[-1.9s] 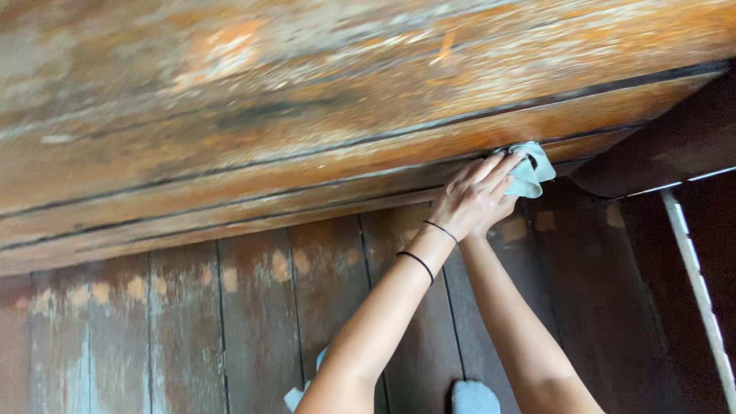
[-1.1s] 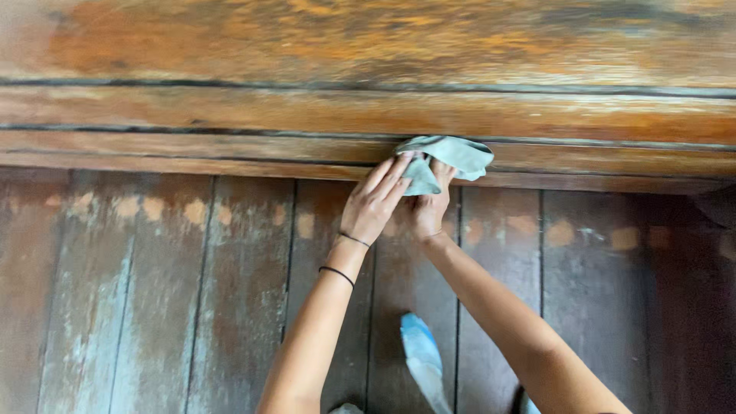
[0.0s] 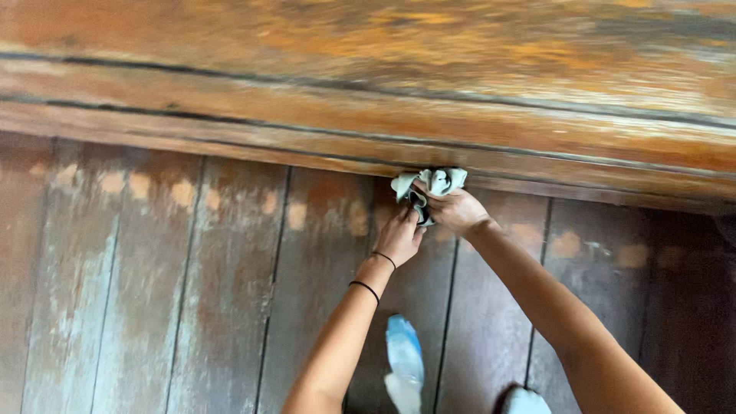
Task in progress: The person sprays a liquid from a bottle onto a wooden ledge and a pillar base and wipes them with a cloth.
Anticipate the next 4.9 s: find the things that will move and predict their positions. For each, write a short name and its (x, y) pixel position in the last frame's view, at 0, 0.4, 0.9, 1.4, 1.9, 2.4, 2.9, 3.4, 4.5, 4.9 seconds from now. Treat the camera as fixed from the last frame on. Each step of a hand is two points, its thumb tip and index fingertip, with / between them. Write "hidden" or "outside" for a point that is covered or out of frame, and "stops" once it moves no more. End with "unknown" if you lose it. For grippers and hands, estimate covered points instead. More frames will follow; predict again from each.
grey-green cleaning cloth: (428, 187) (502, 196) (674, 191) (580, 196) (469, 178) (355, 162) (371, 257) (388, 307) outside outside
blue spray bottle with white trigger: (404, 360) (404, 360) (404, 360) (404, 360) (404, 360) (404, 360) (404, 360) (425, 319) outside outside
left hand: (421, 231)/(416, 212) (486, 236)/(485, 215) (632, 246)/(647, 204) (522, 218)/(517, 189) (413, 204)/(405, 190) (339, 176)/(322, 162) (345, 262)/(336, 252) (386, 328)/(377, 303) outside outside
right hand: (441, 207)/(431, 197) (516, 218)/(511, 215) (650, 226)/(646, 212) (576, 205)/(618, 195) (456, 180)/(492, 171) (355, 168)/(362, 156) (483, 326)/(440, 270) (415, 346)/(389, 286) outside unknown

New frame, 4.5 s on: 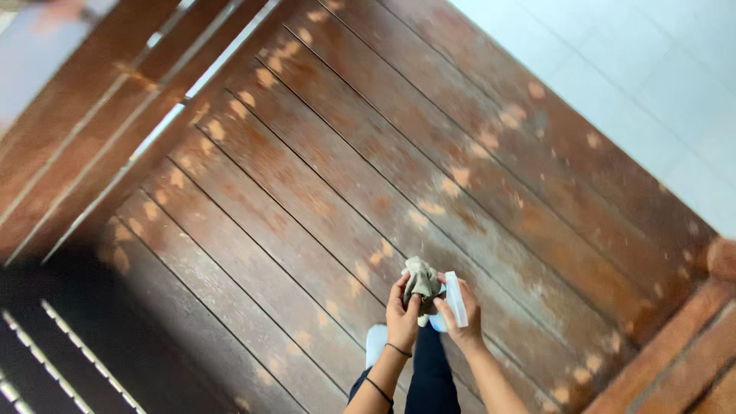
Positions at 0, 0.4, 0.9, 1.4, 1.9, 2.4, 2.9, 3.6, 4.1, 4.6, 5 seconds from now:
grey-green cleaning cloth: (422, 285) (398, 193) (385, 120) (361, 82) (334, 73) (335, 74) (329, 83) (344, 88) (335, 89) stops
blue spray bottle with white trigger: (449, 304) (425, 190) (407, 99) (374, 59) (343, 52) (346, 55) (340, 60) (348, 58) (371, 41) (372, 44) (357, 63)
left hand: (418, 293)/(410, 272) (396, 199)/(385, 185) (383, 121)/(365, 114) (357, 78)/(344, 74) (331, 74)/(319, 69) (334, 79)/(323, 73) (325, 85)/(314, 80) (349, 88)/(335, 82) (349, 83)/(342, 78) (346, 85)/(339, 81) (345, 90)/(337, 87)
right hand: (437, 300)/(440, 277) (418, 191)/(415, 173) (400, 98)/(395, 89) (367, 57)/(363, 51) (337, 55)/(333, 50) (343, 61)/(340, 57) (335, 67)/(331, 63) (346, 52)/(343, 54) (373, 29)/(369, 28) (372, 31)/(369, 32) (355, 57)/(353, 59)

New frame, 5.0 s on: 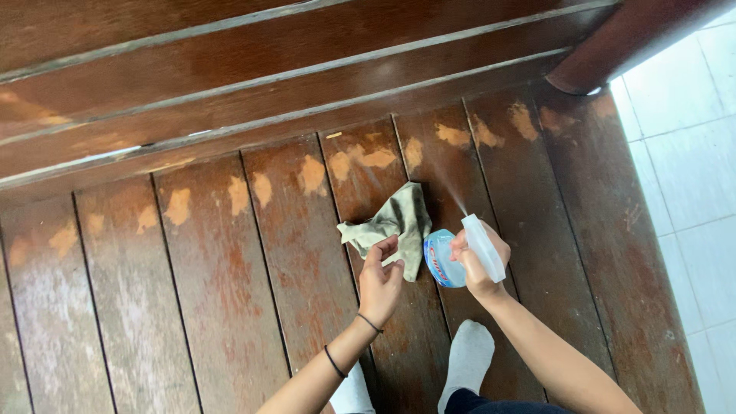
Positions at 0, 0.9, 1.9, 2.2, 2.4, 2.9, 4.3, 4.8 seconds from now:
grey-green cleaning cloth: (392, 229) (392, 229) (392, 229) (392, 229) (392, 229) (392, 229) outside (431, 62)
blue spray bottle with white trigger: (458, 255) (441, 263) (407, 261) (396, 283) (390, 307) (358, 303) stops
left hand: (399, 260)/(394, 240) (381, 263)/(374, 243) (372, 266)/(365, 248) (364, 262)/(356, 244) (361, 259)/(358, 240) (380, 272)/(392, 246) (588, 95)/(611, 32) (392, 136)/(390, 97)
right hand: (464, 249)/(458, 247) (454, 240)/(448, 240) (415, 258)/(411, 250) (398, 276)/(388, 267) (387, 314)/(380, 301) (439, 301)/(410, 260) (622, 22)/outside (383, 76)/(401, 40)

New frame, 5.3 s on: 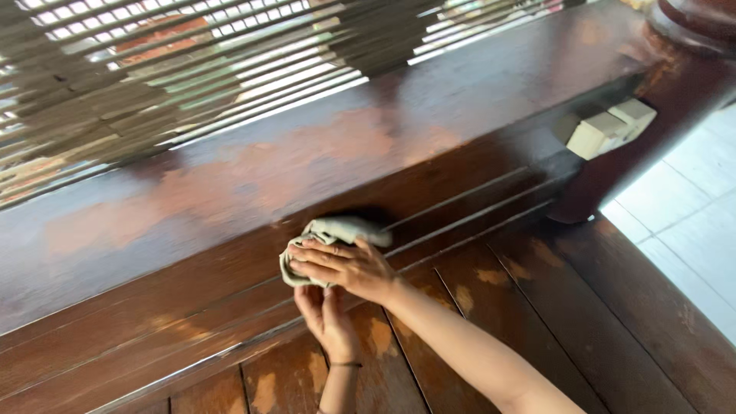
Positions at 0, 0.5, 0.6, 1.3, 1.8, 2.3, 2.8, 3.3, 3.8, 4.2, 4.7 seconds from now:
grey-green cleaning cloth: (328, 244) (463, 162) (486, 155) (366, 210) (292, 245) (411, 181) (477, 140) (505, 144) (329, 243) (302, 246) (421, 201)
left hand: (329, 291)/(304, 269) (464, 226)/(444, 184) (482, 218)/(466, 177) (350, 247)/(339, 229) (305, 282)/(288, 269) (408, 236)/(393, 215) (422, 234)/(413, 210) (412, 242)/(404, 220) (312, 277)/(298, 265) (297, 275)/(301, 265) (401, 241)/(400, 231)
right hand: (314, 267)/(293, 263) (440, 186)/(437, 178) (464, 177)/(465, 165) (344, 231)/(349, 208) (292, 270)/(272, 267) (399, 205)/(390, 200) (473, 147)/(472, 143) (495, 160)/(517, 131) (314, 273)/(302, 255) (304, 273)/(284, 266) (414, 231)/(400, 221)

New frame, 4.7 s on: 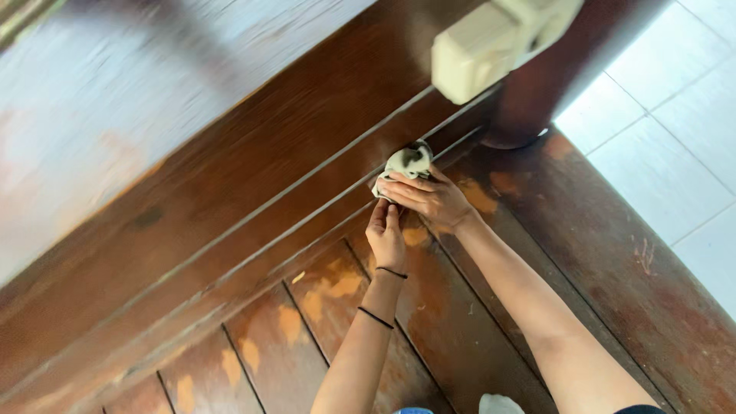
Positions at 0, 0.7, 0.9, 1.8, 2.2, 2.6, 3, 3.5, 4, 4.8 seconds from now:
grey-green cleaning cloth: (404, 166) (464, 149) (452, 159) (270, 273) (321, 248) (376, 221) (486, 162) (463, 169) (379, 223) (296, 272)
left hand: (389, 205)/(388, 193) (450, 186)/(445, 156) (434, 200)/(420, 179) (252, 304)/(252, 290) (327, 277)/(311, 263) (377, 264)/(361, 238) (474, 221)/(473, 180) (435, 218)/(419, 199) (348, 268)/(347, 254) (288, 282)/(281, 277)
right hand: (399, 197)/(381, 188) (453, 159)/(462, 141) (444, 171)/(456, 147) (280, 296)/(246, 289) (350, 268)/(324, 263) (405, 234)/(389, 234) (493, 193)/(473, 183) (449, 184)/(451, 156) (380, 228)/(398, 206) (303, 270)/(304, 267)

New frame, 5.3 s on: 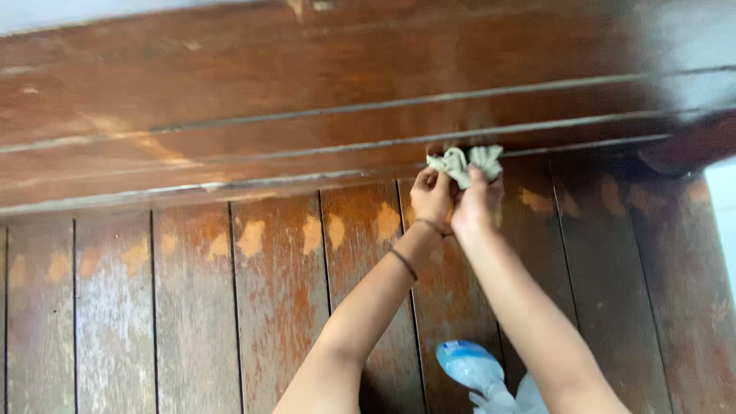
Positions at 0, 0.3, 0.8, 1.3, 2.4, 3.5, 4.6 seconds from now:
grey-green cleaning cloth: (465, 163) (390, 184) (346, 220) outside stops
blue spray bottle with white trigger: (474, 371) (474, 371) (474, 371) (474, 371) (346, 388) (354, 360) (378, 334)
left hand: (444, 173)/(441, 167) (373, 198)/(377, 188) (358, 233)/(356, 228) (407, 305)/(407, 284) (330, 356)/(326, 331) (328, 358)/(326, 334) (333, 329)/(334, 310)
right hand: (473, 166)/(480, 157) (387, 190)/(399, 173) (363, 223)/(365, 201) (514, 359)/(468, 306) (327, 359)/(341, 344) (344, 330)/(350, 319) (377, 314)/(381, 310)

